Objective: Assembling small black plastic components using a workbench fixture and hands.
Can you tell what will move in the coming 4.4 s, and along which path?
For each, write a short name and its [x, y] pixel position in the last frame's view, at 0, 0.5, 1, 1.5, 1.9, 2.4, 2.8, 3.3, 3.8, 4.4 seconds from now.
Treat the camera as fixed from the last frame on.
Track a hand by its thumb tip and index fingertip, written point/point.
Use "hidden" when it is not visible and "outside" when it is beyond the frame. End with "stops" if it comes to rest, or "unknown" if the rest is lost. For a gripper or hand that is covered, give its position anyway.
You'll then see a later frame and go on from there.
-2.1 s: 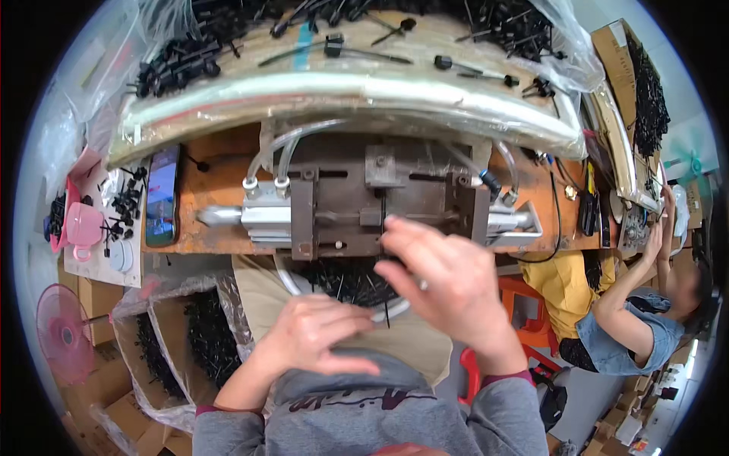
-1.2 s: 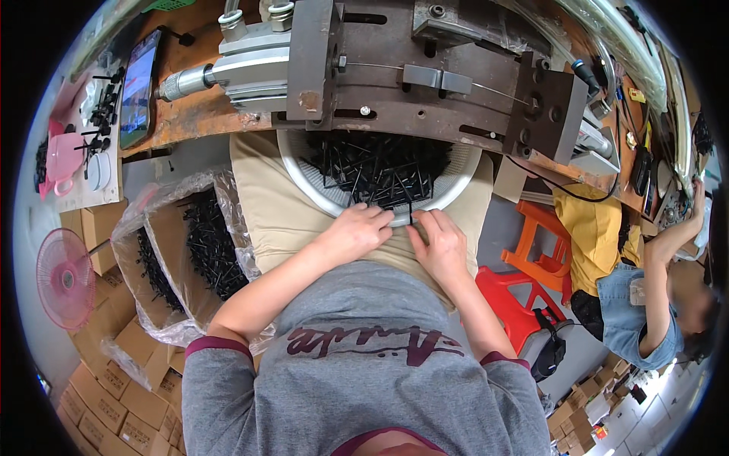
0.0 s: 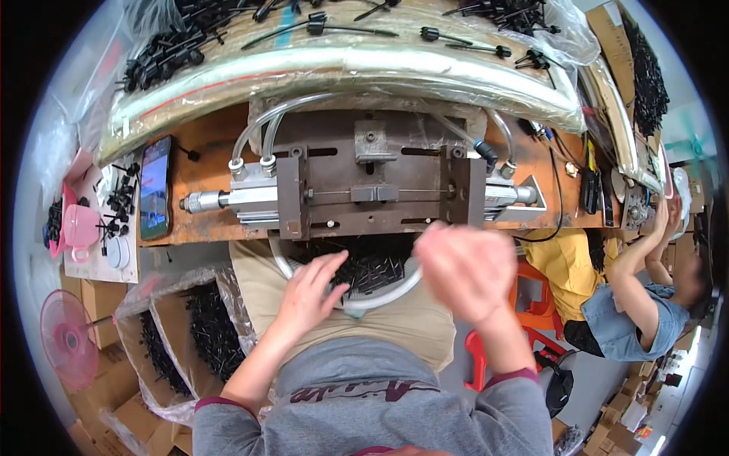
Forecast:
black plastic pin: [444, 38] [439, 38] [557, 46] [545, 58] [561, 33] [558, 67] [556, 55] [555, 54] [512, 121] [400, 267]
left hand: [344, 289]/[344, 255] [354, 316]/[367, 288] [361, 317]/[376, 290] [365, 326]/[372, 292] [363, 327]/[371, 292] [365, 325]/[373, 289] [356, 317]/[373, 289] [359, 319]/[371, 289] [366, 328]/[372, 290] [386, 320]/[390, 297]
right hand: [427, 243]/[423, 240] [463, 38]/[443, 26] [561, 52]/[555, 38] [547, 67]/[548, 61] [567, 43]/[568, 33] [566, 62]/[550, 40] [566, 57]/[551, 35] [556, 56]/[550, 44] [591, 48]/[588, 38] [399, 261]/[387, 256]

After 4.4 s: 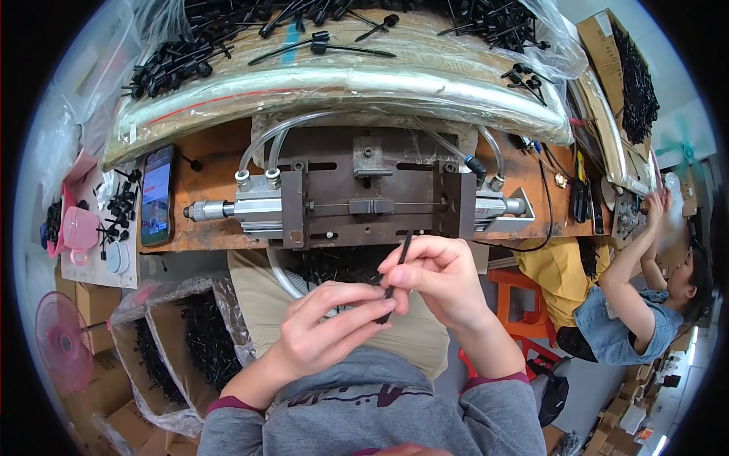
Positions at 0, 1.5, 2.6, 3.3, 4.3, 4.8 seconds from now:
black plastic pin: [396, 274] [392, 296] [388, 301] [388, 303] [374, 204] [376, 200]
left hand: [383, 324]/[387, 301] [375, 351]/[376, 327] [368, 345]/[376, 325] [365, 347]/[375, 326] [372, 263]/[375, 243] [373, 261]/[373, 245]
right hand: [396, 268]/[385, 263] [420, 252]/[404, 260] [408, 266]/[397, 267] [404, 271]/[394, 269] [408, 279]/[405, 268] [426, 176]/[426, 162]

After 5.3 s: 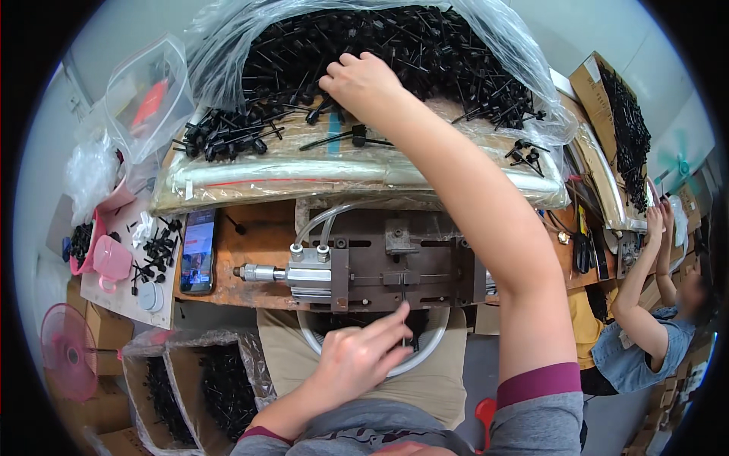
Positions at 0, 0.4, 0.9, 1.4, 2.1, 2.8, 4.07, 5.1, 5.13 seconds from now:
handful of black plastic pins: [339, 97] [341, 98] [387, 120] [411, 131] [425, 136] stops
black plastic pin: hidden hidden hidden hidden hidden [406, 338] [397, 284] stops
black plastic pin: hidden hidden hidden hidden hidden [413, 342] [442, 330] [432, 335] [430, 335]
black plastic pin: hidden hidden hidden hidden [538, 101] [468, 292] [480, 310] [467, 309] [465, 311]
left hand: [406, 354]/[403, 340] [397, 383]/[404, 365] [390, 374]/[399, 359] [387, 368]/[392, 352] [394, 358]/[396, 326] [390, 362]/[393, 329] [395, 338]/[397, 319] [416, 361]/[415, 339] [422, 371]/[421, 348]
right hand: [347, 93]/[333, 85] [350, 91]/[332, 82] [411, 130]/[385, 107] [429, 139]/[420, 123] [503, 124]/[502, 109] [433, 324]/[435, 305] [434, 327]/[439, 325] [424, 334]/[427, 331] [423, 334]/[426, 331]

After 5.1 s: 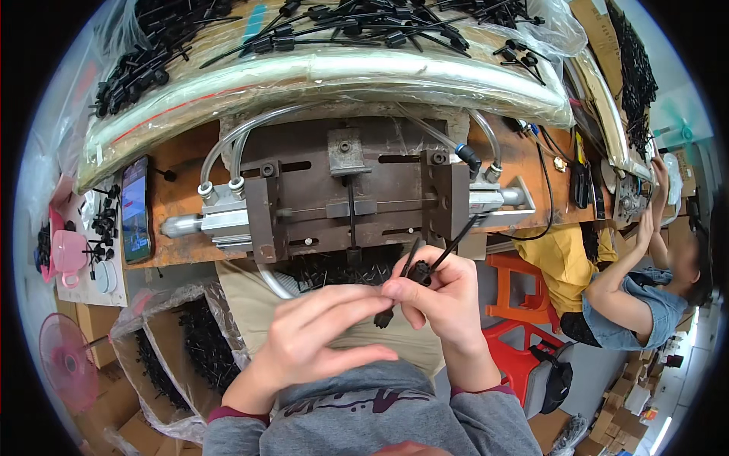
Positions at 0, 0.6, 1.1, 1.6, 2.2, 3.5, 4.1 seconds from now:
black plastic pin: [398, 285] [387, 269] [356, 211] [357, 205] hidden hidden hidden
black plastic pin: [444, 253] [405, 358] [459, 285] [450, 257] [383, 262] [355, 272] hidden
black plastic pin: hidden [322, 318] [363, 317] [375, 307] [354, 370] [337, 350] [320, 332]
left hand: [388, 333]/[384, 305] [381, 333]/[365, 296] [353, 283]/[355, 258] [348, 274]/[353, 250] [361, 308]/[372, 292] [358, 326]/[355, 299] [392, 331]/[388, 286]
right hand: [388, 284]/[392, 279] [374, 309]/[367, 267] [394, 284]/[395, 270] [453, 265]/[419, 281] [407, 263]/[384, 245] [411, 307]/[390, 256] [404, 344]/[371, 289]

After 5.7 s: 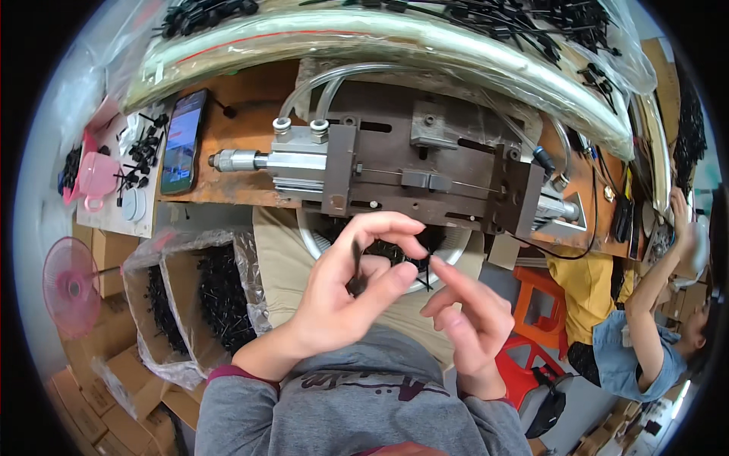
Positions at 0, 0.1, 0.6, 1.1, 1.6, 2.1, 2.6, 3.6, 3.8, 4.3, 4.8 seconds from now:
black plastic pin: [357, 268] [361, 247] [376, 286] [402, 292] [422, 301] [430, 300] [427, 300] [421, 238] [425, 189] [425, 175] [427, 173]
left hand: [405, 272]/[409, 226] [384, 261]/[402, 243] [382, 281]/[406, 312] [400, 340]/[400, 278] [398, 353]/[406, 330] [396, 355]/[405, 335] [396, 348]/[407, 327] [402, 301]/[409, 281] [411, 255]/[416, 233] [416, 239]/[420, 221] [416, 238]/[421, 222]
right hand: [446, 310]/[436, 258] [489, 283]/[430, 245] [428, 280]/[419, 236] [437, 259]/[424, 254] [474, 247]/[448, 252] [467, 256]/[437, 262] [455, 271]/[433, 268] [427, 275]/[417, 257] [446, 271]/[440, 254] [449, 272]/[445, 259] [539, 121]/[547, 98]

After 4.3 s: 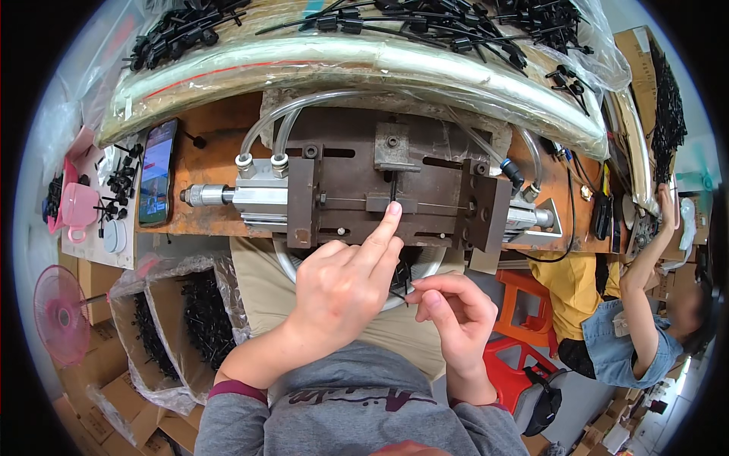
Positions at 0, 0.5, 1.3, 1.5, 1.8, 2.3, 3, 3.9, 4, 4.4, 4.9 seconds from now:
black plastic pin: hidden hidden hidden hidden hidden [423, 259] [386, 225] [392, 200] [393, 199] [392, 228] hidden
black plastic pin: hidden hidden hidden hidden hidden hidden [486, 214] [443, 269] [438, 275] [445, 271] [407, 255]
small bunch of black plastic pins: hidden hidden [458, 11] outside outside [465, 303] [518, 251] [488, 274] [484, 275] [490, 276] [526, 263]
left hand: [387, 263]/[390, 245] [387, 262]/[391, 246] [377, 354]/[375, 299] [372, 368]/[373, 300] [377, 371]/[378, 300] [434, 339]/[409, 261] [386, 302]/[395, 273] [379, 268]/[388, 247] [381, 272]/[388, 243] [397, 349]/[413, 303] [387, 323]/[395, 297]
right hand: [422, 293]/[416, 281] [503, 140]/[509, 116] [458, 20]/outside outside outside [415, 257]/[442, 259] [508, 252]/[522, 236] [503, 263]/[503, 241] [498, 265]/[496, 244] [503, 266]/[496, 246] [529, 262]/[528, 244]

